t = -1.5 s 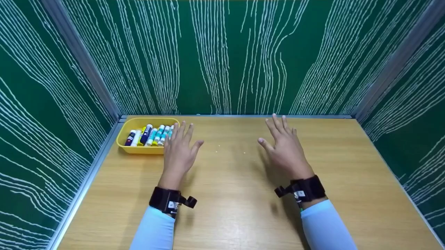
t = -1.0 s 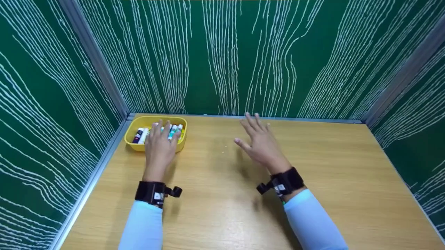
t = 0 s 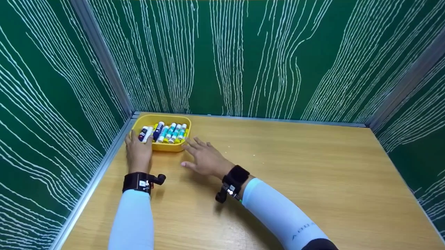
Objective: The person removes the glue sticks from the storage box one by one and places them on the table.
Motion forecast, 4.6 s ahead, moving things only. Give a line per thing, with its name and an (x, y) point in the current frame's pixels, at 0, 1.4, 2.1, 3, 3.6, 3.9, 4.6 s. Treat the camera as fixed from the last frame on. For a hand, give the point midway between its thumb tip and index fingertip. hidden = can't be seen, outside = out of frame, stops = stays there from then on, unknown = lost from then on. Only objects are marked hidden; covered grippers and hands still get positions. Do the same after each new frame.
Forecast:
yellow plastic storage box: (161, 133) (193, 139) (230, 152) (248, 160) stops
teal and white glue stick: (163, 134) (163, 134) (163, 134) (163, 134) (163, 134) (163, 134) (249, 159)
left hand: (149, 132) (175, 134) (209, 141) (227, 146) stops
right hand: (190, 152) (221, 152) (262, 149) (279, 159) (273, 159) (259, 155) (255, 158)

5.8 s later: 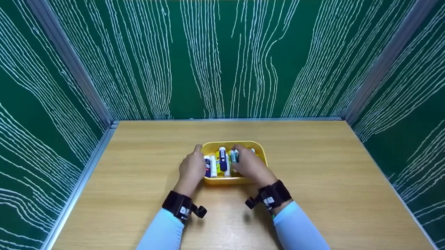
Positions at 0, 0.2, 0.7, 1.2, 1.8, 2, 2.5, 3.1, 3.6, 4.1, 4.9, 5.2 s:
teal and white glue stick: (233, 158) (234, 156) (240, 153) (250, 147) (264, 147) (267, 149) (266, 157) (264, 160) hidden hidden hidden hidden
right hand: (240, 156) (241, 154) (249, 147) (261, 142) (275, 140) (279, 141) (277, 152) (273, 155) (270, 157) (271, 156) (268, 142) (261, 145)

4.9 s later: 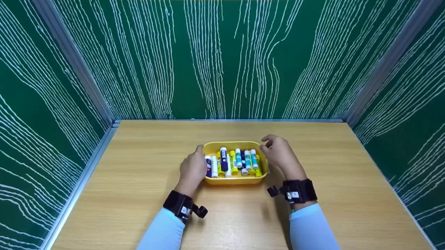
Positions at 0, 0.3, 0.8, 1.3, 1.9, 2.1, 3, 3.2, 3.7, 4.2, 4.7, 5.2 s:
teal and white glue stick: (248, 160) (248, 160) (248, 160) (246, 159) (244, 158) (243, 158) (242, 158) (244, 156) (248, 152) (253, 149) (265, 145) (274, 149)
right hand: (270, 142) (262, 146) (253, 154) (251, 158) (248, 153) (248, 153) (248, 153) (249, 151) (254, 146) (261, 143) (273, 139) (280, 141)

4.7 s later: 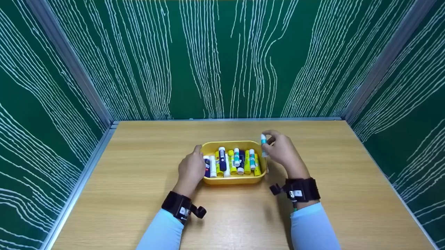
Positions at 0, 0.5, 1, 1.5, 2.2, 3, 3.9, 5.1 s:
teal and white glue stick: (264, 144) (272, 148) (273, 156) (270, 160) stops
right hand: (271, 138) (278, 140) (278, 148) (277, 155) (273, 156) (276, 152) (260, 145) (243, 155)

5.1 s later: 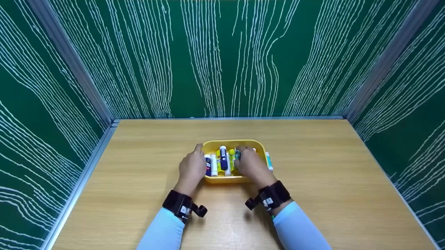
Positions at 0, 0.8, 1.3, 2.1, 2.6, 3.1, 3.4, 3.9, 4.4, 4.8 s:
teal and white glue stick: (238, 156) (237, 158) (238, 158) (241, 152) (246, 150) (253, 148) (258, 146) (270, 145) (277, 149) (276, 156)
right hand: (244, 153) (244, 156) (244, 156) (246, 151) (251, 147) (259, 145) (264, 143) (277, 140) (283, 144) (281, 150)

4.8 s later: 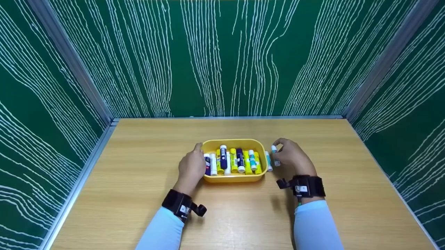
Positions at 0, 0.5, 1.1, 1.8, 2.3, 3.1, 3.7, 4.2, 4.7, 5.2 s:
right hand: (281, 150) (280, 153) (280, 154) (279, 154) (280, 151) (268, 141) (261, 148) (259, 156) (256, 158) (254, 154)

